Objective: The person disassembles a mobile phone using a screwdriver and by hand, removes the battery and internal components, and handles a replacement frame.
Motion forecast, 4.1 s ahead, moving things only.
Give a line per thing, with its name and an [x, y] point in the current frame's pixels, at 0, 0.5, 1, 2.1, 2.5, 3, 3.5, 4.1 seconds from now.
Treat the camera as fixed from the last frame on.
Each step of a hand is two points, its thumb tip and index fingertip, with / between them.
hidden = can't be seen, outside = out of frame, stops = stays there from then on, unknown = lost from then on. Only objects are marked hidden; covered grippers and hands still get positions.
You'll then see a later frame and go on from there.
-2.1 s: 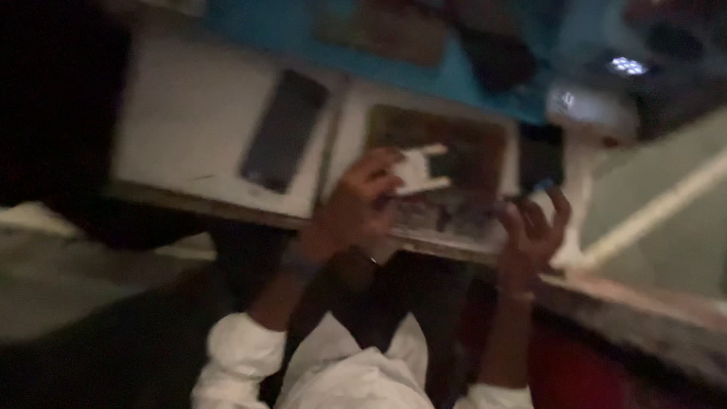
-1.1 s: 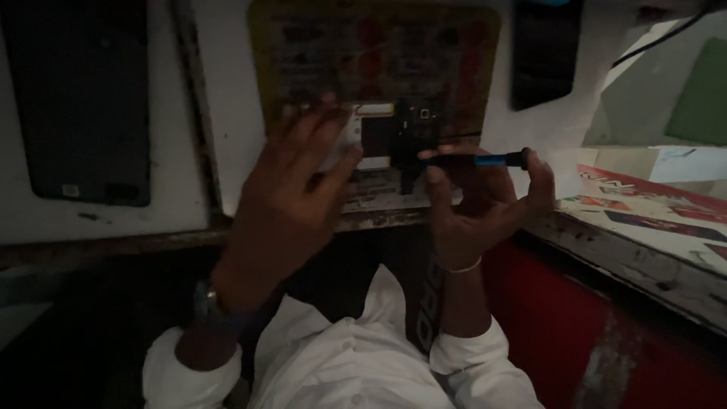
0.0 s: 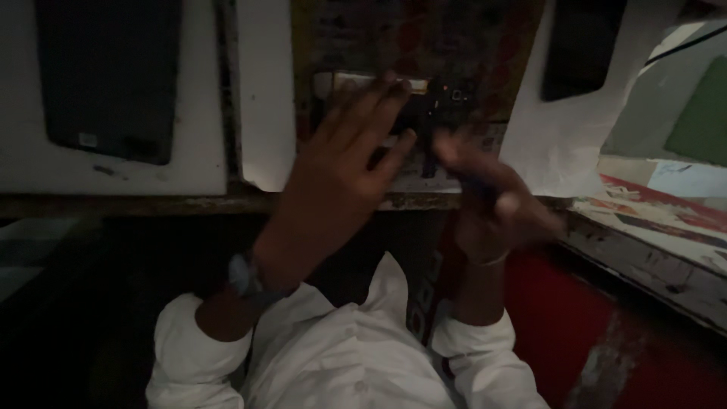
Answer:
opened smartphone with exposed battery: [395, 108] [393, 115] [391, 116] [390, 117] [390, 123] [393, 121] [393, 121] [382, 120]
blue and black screwdriver: [475, 182] [459, 178] [477, 172] [509, 134] [501, 148] [551, 151] [534, 150] [527, 155]
left hand: [384, 160]/[406, 135] [389, 160]/[406, 139] [383, 156]/[404, 140] [367, 158]/[401, 144] [416, 171]/[409, 146] [159, 69]/[167, 67] [271, 109]/[258, 74] [414, 167]/[430, 143]
right hand: [449, 178]/[508, 187] [424, 204]/[476, 190] [429, 193]/[507, 180] [486, 131]/[572, 143] [486, 155]/[570, 147] [533, 152]/[626, 158] [515, 148]/[596, 166] [507, 152]/[589, 170]

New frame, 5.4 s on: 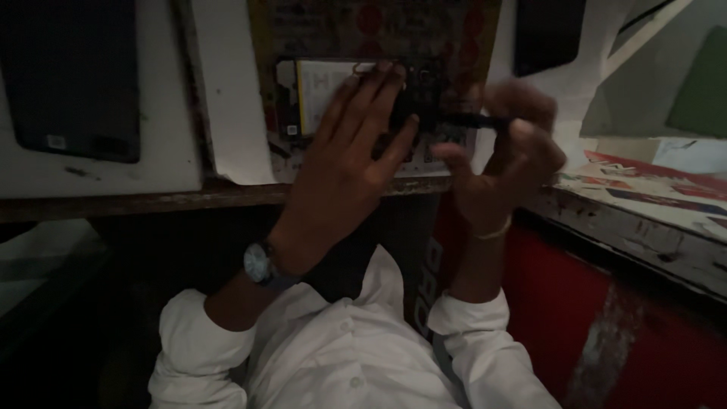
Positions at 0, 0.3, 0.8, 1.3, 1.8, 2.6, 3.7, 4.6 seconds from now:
blue and black screwdriver: [477, 122] [483, 134] [510, 122] [504, 120] [484, 129] [480, 139] [526, 116] [523, 110]
left hand: [390, 142]/[407, 115] [389, 142]/[405, 115] [400, 144]/[413, 118] [397, 143]/[412, 119] [395, 145]/[412, 120] [386, 137]/[410, 112] [384, 125]/[384, 94] [422, 112]/[430, 96]
right hand: [441, 154]/[520, 127] [459, 143]/[529, 142] [478, 123]/[579, 127] [471, 118]/[562, 128] [456, 122]/[503, 119] [456, 148]/[521, 159] [485, 115]/[598, 124] [490, 113]/[586, 115]

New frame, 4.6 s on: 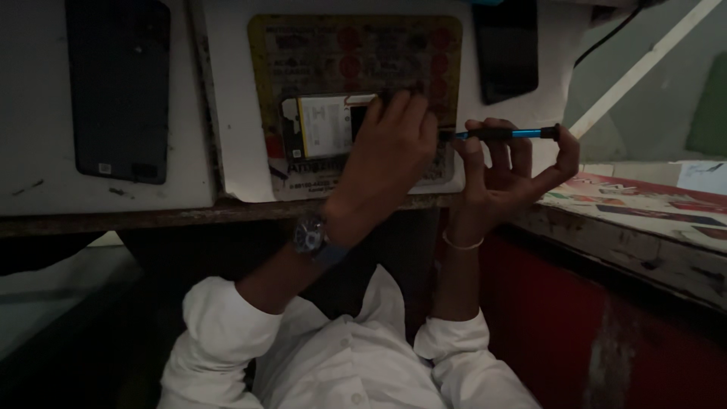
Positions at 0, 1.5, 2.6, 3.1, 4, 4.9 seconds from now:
opened smartphone with exposed battery: [358, 124] [355, 129] [352, 130] [352, 129] [356, 136] [357, 140]
blue and black screwdriver: [501, 133] [483, 136] [503, 139] stops
left hand: [414, 140]/[420, 125] [401, 163]/[412, 141] [413, 143]/[416, 128] [426, 147]/[421, 138] [430, 141]/[421, 137] [413, 130]/[413, 121]
right hand: [472, 137]/[557, 134] [460, 137]/[536, 140] [471, 141]/[556, 145] [474, 140]/[556, 142] [475, 142]/[559, 147] [478, 142]/[564, 139]

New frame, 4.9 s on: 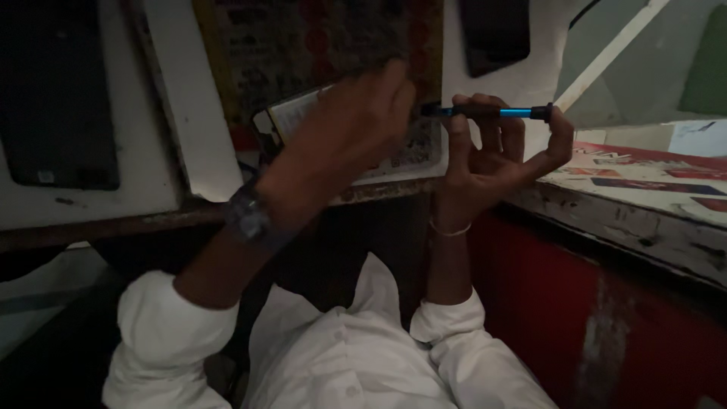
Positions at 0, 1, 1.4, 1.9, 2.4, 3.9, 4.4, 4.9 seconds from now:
opened smartphone with exposed battery: [329, 119] [321, 106] [319, 105] [318, 107] [320, 107] [319, 103] [357, 81] [372, 66]
blue and black screwdriver: [486, 111] [472, 115] [468, 116] [468, 119] [478, 122] [485, 123] [495, 116] [494, 112]
left hand: [390, 107]/[389, 96] [360, 133]/[369, 101] [366, 136]/[378, 115] [366, 136]/[380, 114] [363, 133]/[379, 113] [389, 124]/[391, 110] [402, 125]/[422, 94] [385, 132]/[428, 94]
right hand: [459, 117]/[549, 112] [445, 120]/[528, 121] [444, 120]/[527, 123] [445, 120]/[525, 126] [449, 120]/[533, 129] [456, 122]/[553, 130] [466, 123]/[554, 120] [463, 123]/[552, 122]

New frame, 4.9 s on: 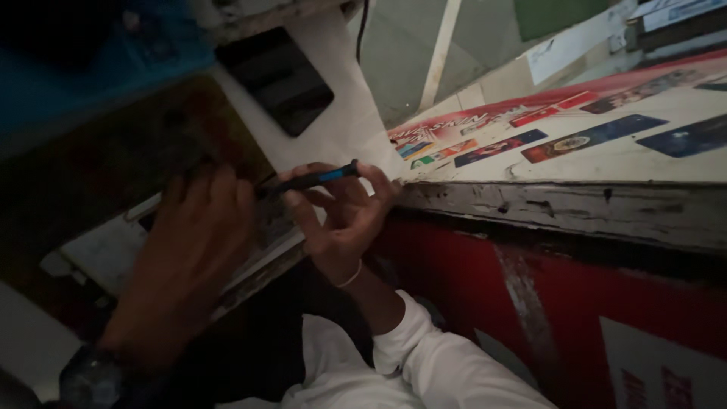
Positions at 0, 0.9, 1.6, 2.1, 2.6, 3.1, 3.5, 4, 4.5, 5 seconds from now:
opened smartphone with exposed battery: [142, 239] [91, 311] [91, 311] [91, 311] [132, 276] [128, 275] [134, 275] [141, 264] [151, 257] [154, 252]
blue and black screwdriver: [309, 180] [283, 207] [252, 229] [249, 237] [184, 320] [225, 266] [222, 268] [235, 254] [237, 256] [240, 241]
left hand: [229, 243]/[244, 194] [47, 296]/[26, 290] outside [41, 357]/[36, 358] [175, 279]/[167, 248] [146, 323]/[60, 305] [143, 325]/[53, 303] [131, 321]/[95, 311] [185, 273]/[174, 248] [187, 274]/[181, 255]
right hand: [292, 198]/[356, 167] [274, 200]/[335, 176] [247, 231]/[297, 206] [246, 234]/[292, 217] [212, 313]/[214, 299] [240, 260]/[253, 249] [240, 265]/[259, 249] [245, 261]/[279, 237] [242, 242]/[294, 231] [242, 232]/[287, 216]

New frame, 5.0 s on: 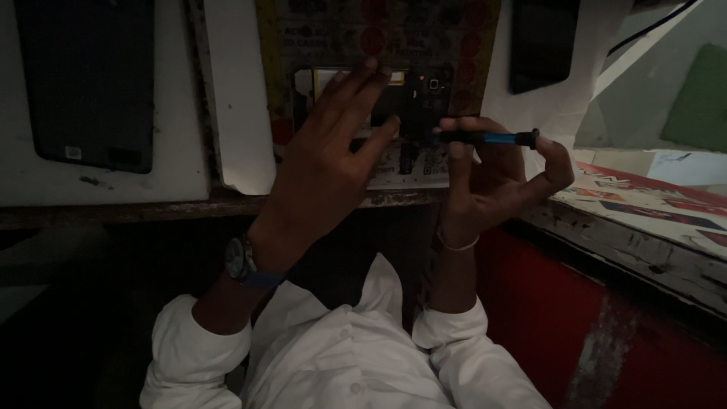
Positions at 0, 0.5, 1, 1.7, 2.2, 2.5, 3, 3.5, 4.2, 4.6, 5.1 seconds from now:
opened smartphone with exposed battery: [373, 105] [372, 104] [368, 108] [367, 110] [374, 111] [374, 111] [376, 112] [379, 120] [375, 109] [321, 84] [316, 88]
blue and black screwdriver: [479, 137] [488, 143] [490, 146] [486, 147] [494, 144] [495, 141] [497, 132] [491, 114] stops
left hand: [378, 141]/[391, 121] [393, 149]/[394, 120] [407, 161]/[407, 149] [404, 159]/[406, 150] [99, 108]/[103, 83] [109, 114]/[113, 88] [365, 152]/[362, 103] [372, 162]/[364, 104] [326, 122]/[267, 41] [366, 111]/[327, 73] [357, 122]/[311, 64]
right hand: [458, 135]/[532, 144] [471, 144]/[553, 150] [471, 150]/[557, 147] [470, 151]/[552, 146] [477, 147]/[558, 146] [480, 141]/[561, 140] [481, 145]/[519, 107] [437, 150]/[438, 117] [458, 131]/[465, 117] [401, 178]/[413, 153] [398, 188]/[404, 166]

